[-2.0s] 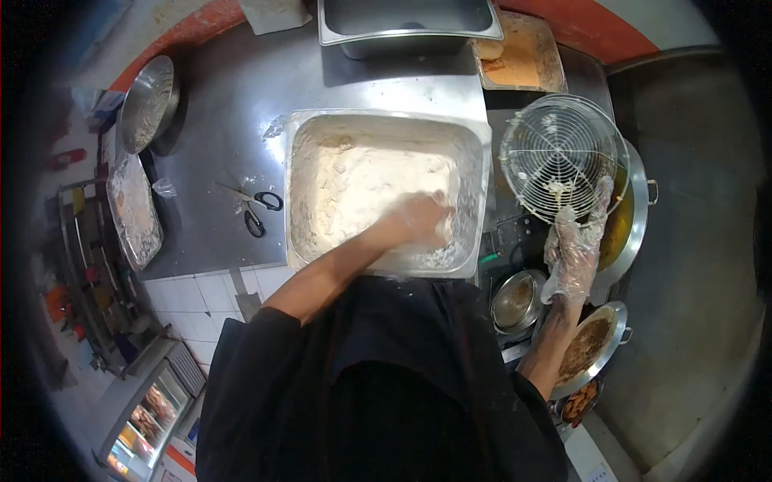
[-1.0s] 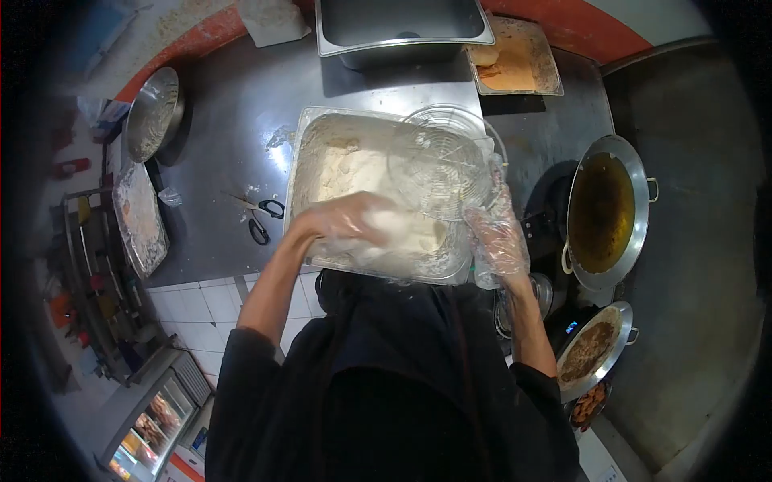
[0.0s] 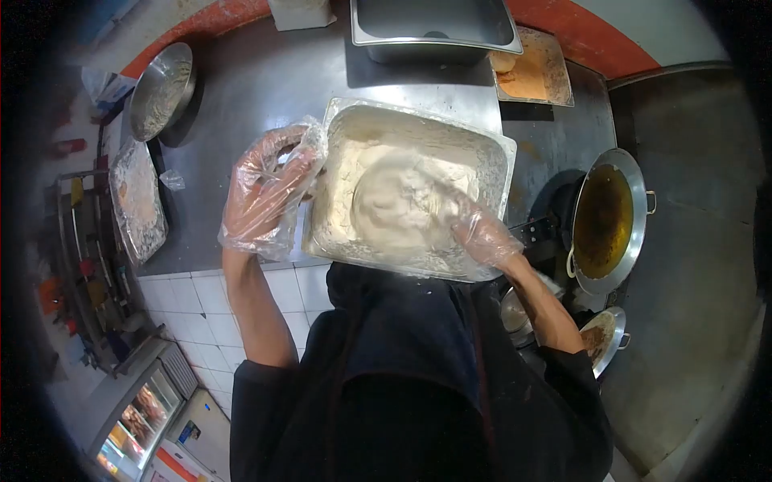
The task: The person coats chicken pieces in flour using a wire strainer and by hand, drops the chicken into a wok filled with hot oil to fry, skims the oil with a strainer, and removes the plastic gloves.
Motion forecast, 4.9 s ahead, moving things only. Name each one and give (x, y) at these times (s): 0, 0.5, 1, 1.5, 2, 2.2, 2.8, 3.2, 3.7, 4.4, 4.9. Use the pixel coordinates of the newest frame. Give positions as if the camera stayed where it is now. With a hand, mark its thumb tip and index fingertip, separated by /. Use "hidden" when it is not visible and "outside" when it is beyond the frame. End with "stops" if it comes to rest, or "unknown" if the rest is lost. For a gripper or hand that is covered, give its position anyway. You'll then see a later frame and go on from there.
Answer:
round wire strainer: (402, 202) (405, 200) (414, 199) (456, 214) (619, 344) (606, 350) (597, 350) (639, 394) (612, 242) (460, 165) (422, 178)
batch of floured chicken pieces: (401, 202) (404, 201) (408, 201) (441, 211) (620, 338) (605, 348) (587, 341) hidden hidden hidden hidden
left hand: (313, 153)/(311, 139) (320, 150)/(311, 131) (325, 152)/(318, 133) (348, 151)/(341, 134) (411, 170)/(391, 150) (426, 174)/(410, 153) (402, 189)/(384, 169) (391, 203)/(377, 171) (420, 216)/(404, 168) (401, 251)/(390, 217) (370, 188)/(356, 167)
right hand: (454, 220)/(455, 191) (459, 226)/(458, 198) (459, 230)/(459, 200) (493, 258)/(503, 227) (601, 364)/(604, 361) (591, 361)/(590, 363) (595, 369)/(600, 372) (612, 377)/(621, 380) (595, 295)/(610, 287) (498, 219)/(515, 182) (463, 211)/(468, 176)

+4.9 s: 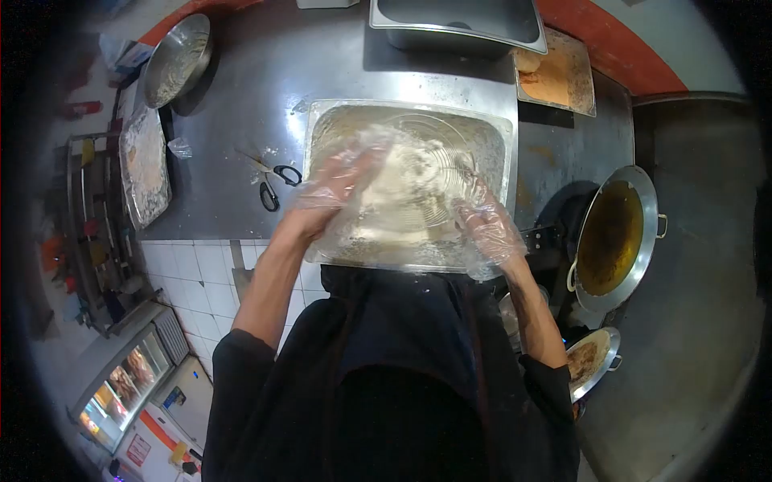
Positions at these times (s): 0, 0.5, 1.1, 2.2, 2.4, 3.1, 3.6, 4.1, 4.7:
round wire strainer: (425, 171) (456, 159) (452, 167) (423, 195) (423, 193) (428, 195) (425, 201) (426, 214) (599, 350)
batch of floured chicken pieces: (410, 172) (450, 160) (446, 168) (420, 195) (415, 196) (420, 196) (420, 200) (416, 211) (593, 338)
left hand: (366, 176)/(357, 153) (386, 181)/(373, 155) (398, 230)/(390, 207) (291, 156)/(286, 140) (293, 150)/(288, 138) (321, 157)/(317, 145) (334, 159)/(329, 151) (353, 163)/(346, 156) (391, 169)/(377, 155)
right hand: (463, 210)/(474, 175) (500, 209)/(504, 186) (496, 214)/(503, 189) (469, 230)/(468, 206) (475, 220)/(473, 197) (478, 228)/(481, 206) (473, 230)/(477, 214) (477, 238)/(481, 216) (573, 372)/(580, 371)

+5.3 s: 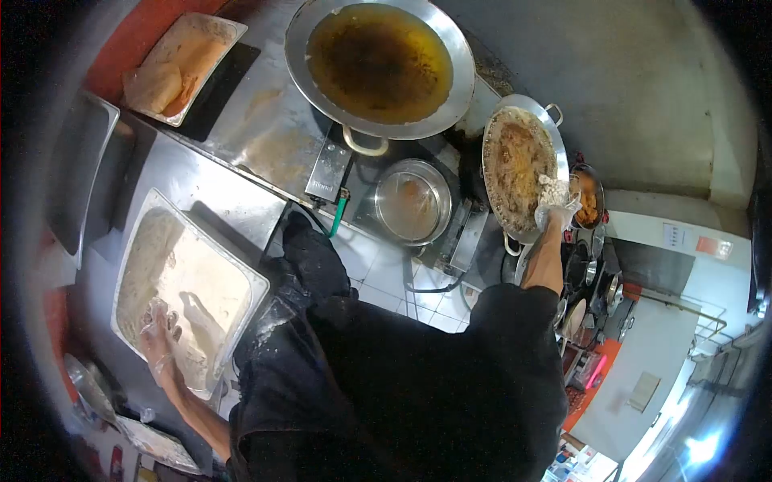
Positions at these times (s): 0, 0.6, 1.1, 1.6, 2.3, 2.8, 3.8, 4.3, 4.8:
round wire strainer: (555, 193) (610, 195) (496, 72) (176, 136) (159, 204) (155, 239) (194, 306) (196, 302) (187, 289)
left hand: (159, 309)/(153, 307) (164, 326)/(152, 326) (188, 258)/(163, 253) (225, 258)/(218, 256) (222, 304)/(211, 285) (202, 323)/(197, 301) (125, 354)/(128, 347) (155, 316)/(145, 304) (166, 303)/(156, 291)
right hand: (550, 203)/(554, 202) (541, 194)/(556, 179) (456, 158)/(471, 134) (216, 203)/(229, 162) unknown

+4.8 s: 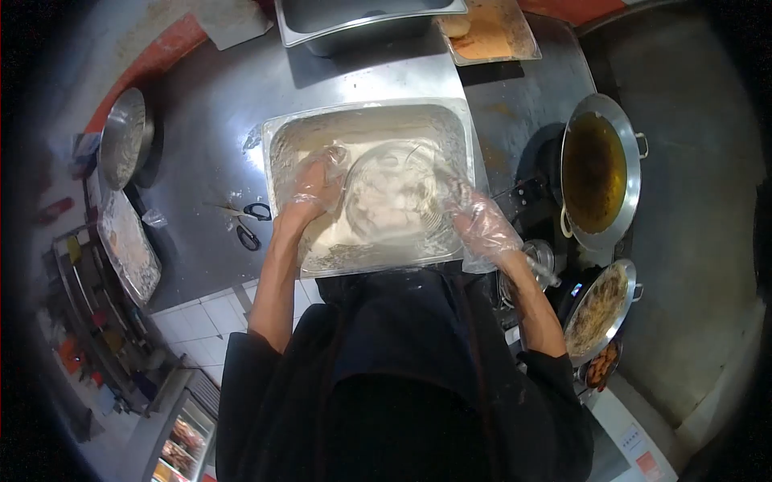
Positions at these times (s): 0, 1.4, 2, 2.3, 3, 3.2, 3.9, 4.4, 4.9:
round wire strainer: (399, 193) (626, 336) (666, 244) (613, 176) (405, 168) (387, 175) (430, 147) (387, 197) (386, 202)
batch of floured chicken pieces: hidden hidden hidden hidden (367, 189) (392, 181) (424, 158) (385, 200) (377, 201)
left hand: (344, 175)/(337, 154) (330, 176)/(317, 152) (423, 204)/(413, 185) (435, 223)/(430, 213) (387, 210)/(381, 185) (367, 180)/(346, 157) (400, 226)/(394, 218) (325, 159)/(307, 146) (303, 167)/(289, 158)
right hand: (451, 214)/(452, 189) (602, 349)/(610, 346) (619, 285)/(632, 283) (596, 245)/(611, 235) (448, 202)/(461, 172) (439, 199)/(447, 170) (472, 181)/(480, 162) (437, 199)/(437, 175) (438, 208)/(440, 180)

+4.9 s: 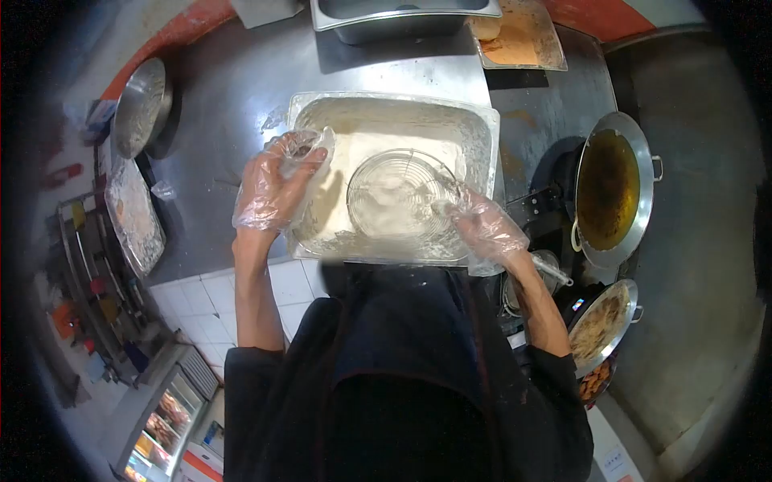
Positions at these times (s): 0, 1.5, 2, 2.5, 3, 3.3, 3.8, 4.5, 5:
round wire strainer: (402, 199) (620, 366) (674, 309) (670, 228) (663, 223) (660, 222) (655, 214) (643, 191) (638, 188)
left hand: (322, 154)/(308, 143) (365, 165)/(348, 139) (408, 198)/(382, 162) (377, 219)/(367, 208) (427, 220)/(424, 211) (429, 167)/(421, 139) (409, 222)/(427, 194) (444, 216)/(449, 198) (395, 177)/(384, 151)
right hand: (455, 210)/(459, 182) (597, 373)/(607, 376) (623, 323)/(635, 318) (626, 297)/(638, 288) (625, 294)/(636, 283) (624, 293)/(634, 282) (622, 292)/(632, 280) (627, 284)/(636, 269) (624, 284)/(633, 268)

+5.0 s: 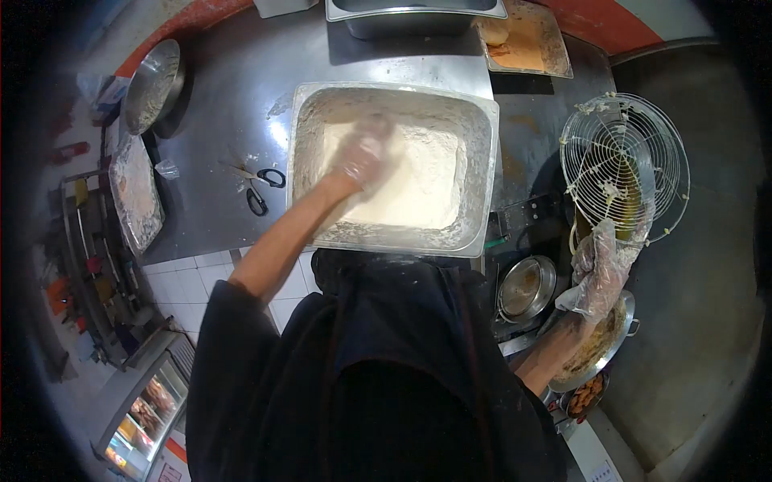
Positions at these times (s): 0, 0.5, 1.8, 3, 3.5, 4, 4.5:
round wire strainer: (624, 170) (610, 165) (223, 294) hidden hidden hidden hidden
steel pan of flour: (393, 169) (377, 161) (399, 148) stops
left hand: (401, 153)/(392, 131) (365, 169)/(357, 146) (209, 386)/(208, 373) (161, 351)/(160, 339) (144, 328)/(148, 313) (188, 371)/(196, 352) (293, 423)/(303, 407)
right hand: (613, 259)/(622, 247) (583, 255)/(593, 240) (240, 294)/(238, 278) (166, 329)/(165, 319) (148, 340)/(146, 329) (189, 347)/(186, 339) (320, 389)/(320, 373)

